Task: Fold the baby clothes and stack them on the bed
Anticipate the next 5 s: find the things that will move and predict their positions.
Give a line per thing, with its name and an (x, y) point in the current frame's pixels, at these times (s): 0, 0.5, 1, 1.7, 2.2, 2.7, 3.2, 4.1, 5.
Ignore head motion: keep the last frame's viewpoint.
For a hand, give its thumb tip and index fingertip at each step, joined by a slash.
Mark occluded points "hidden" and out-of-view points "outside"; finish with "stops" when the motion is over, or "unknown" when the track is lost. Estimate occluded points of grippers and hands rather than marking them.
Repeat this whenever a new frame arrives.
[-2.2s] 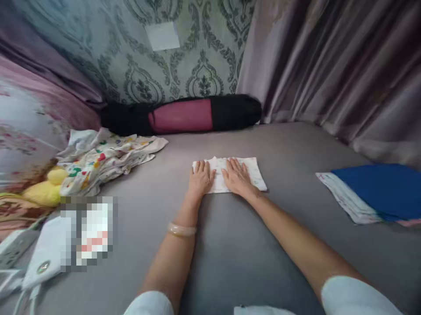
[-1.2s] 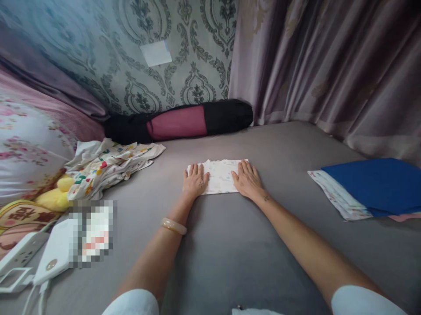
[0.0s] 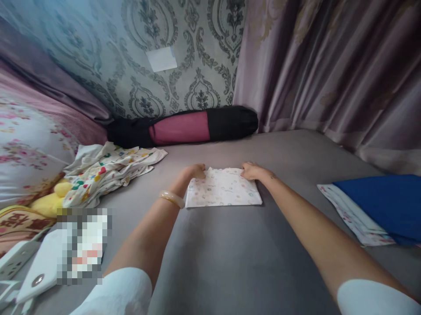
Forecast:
white baby garment with small pale print: (224, 186) (223, 186) (228, 166) (223, 207) stops
left hand: (202, 177)/(204, 175) (199, 177)/(203, 174) (192, 164)/(197, 160) (190, 228)/(200, 224) (207, 211)/(210, 204) (222, 203)/(221, 190) (217, 200)/(213, 189) (197, 196)/(192, 187) (222, 202)/(221, 187)
right hand: (243, 175)/(241, 171) (246, 173)/(243, 169) (260, 161)/(253, 157) (265, 224)/(254, 220) (245, 211)/(238, 206) (225, 204)/(222, 190) (234, 199)/(233, 187) (250, 192)/(258, 184) (227, 203)/(224, 187)

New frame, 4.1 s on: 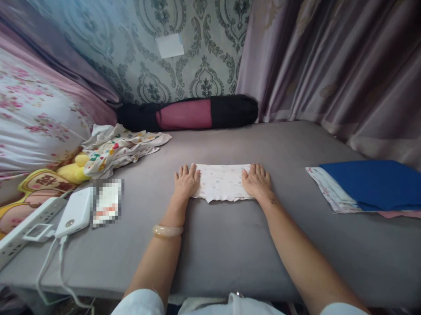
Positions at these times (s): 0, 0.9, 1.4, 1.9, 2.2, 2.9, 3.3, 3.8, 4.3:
left hand: (198, 172)/(194, 165) (220, 176)/(220, 165) (220, 177)/(219, 170) (218, 176)/(213, 168) (217, 176)/(211, 167) (212, 174)/(205, 167) (208, 173)/(201, 167) (202, 172)/(195, 165) (201, 171)/(195, 165)
right hand: (245, 171)/(254, 165) (224, 176)/(222, 165) (223, 178)/(221, 168) (228, 177)/(229, 167) (228, 176)/(229, 167) (232, 175)/(236, 166) (235, 174)/(241, 166) (242, 172)/(249, 165) (240, 171)/(247, 162)

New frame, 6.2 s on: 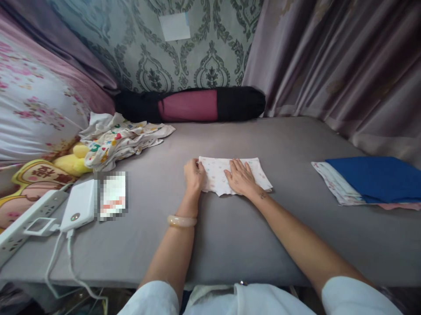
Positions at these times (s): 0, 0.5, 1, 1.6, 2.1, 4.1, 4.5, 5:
left hand: (199, 163)/(200, 161) (194, 159)/(197, 158) (191, 156)/(193, 156) (187, 156)/(190, 155) (185, 156)/(188, 155) (201, 165)/(199, 167) (203, 165)/(199, 169) (205, 169)/(200, 172)

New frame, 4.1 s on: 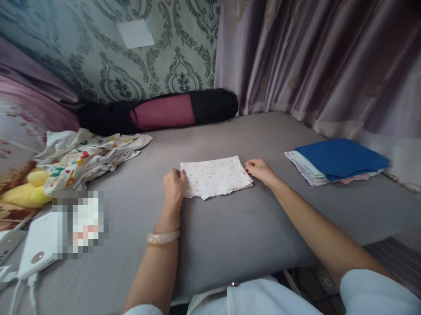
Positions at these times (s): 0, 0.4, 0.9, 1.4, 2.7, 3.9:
white baby garment with small pale print: (213, 177) (213, 178) (211, 180) (245, 171) (357, 150) (334, 157)
left hand: (182, 171)/(181, 174) (185, 171)/(182, 176) (187, 174)/(182, 178) (222, 159)/(214, 161) (328, 152)/(323, 156) (247, 178)/(236, 179)

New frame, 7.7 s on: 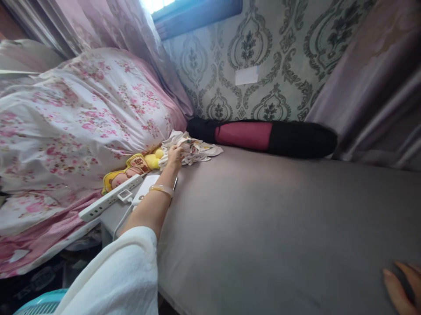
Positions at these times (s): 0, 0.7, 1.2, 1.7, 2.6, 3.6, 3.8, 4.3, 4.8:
baby shirt with colorful letter print: (187, 148) (216, 162) (239, 177) (259, 198) (267, 203) (278, 210) (284, 219) (336, 236) (297, 160)
left hand: (184, 149)/(180, 148) (204, 147)/(203, 148) (227, 158)/(228, 158) (253, 170)/(253, 173) (253, 184)/(252, 188) (236, 192)/(231, 195) (231, 180)/(226, 180) (218, 96)/(215, 103) (238, 84)/(235, 86)

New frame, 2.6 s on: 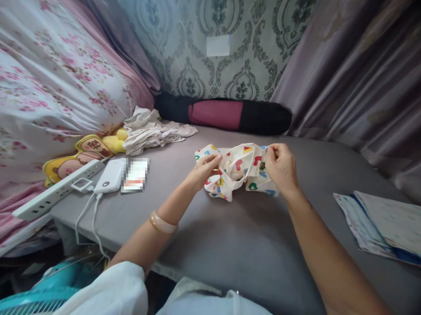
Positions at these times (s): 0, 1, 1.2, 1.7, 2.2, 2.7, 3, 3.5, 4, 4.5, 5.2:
baby shirt with colorful letter print: (237, 171) (245, 174) (249, 179) (281, 174) (260, 127) (238, 126) (252, 123) (260, 121) (241, 165) (260, 150) (276, 130)
left hand: (225, 156)/(225, 160) (210, 163)/(205, 168) (204, 150)/(200, 152) (180, 38)/(179, 56) (206, 42)/(203, 46) (223, 61)/(220, 67) (224, 62)/(220, 68) (222, 57)/(216, 63) (230, 79)/(227, 86) (232, 76)/(223, 84) (232, 69)/(226, 74)
right hand: (268, 148)/(266, 150) (283, 162)/(281, 164) (300, 170)/(295, 171) unknown

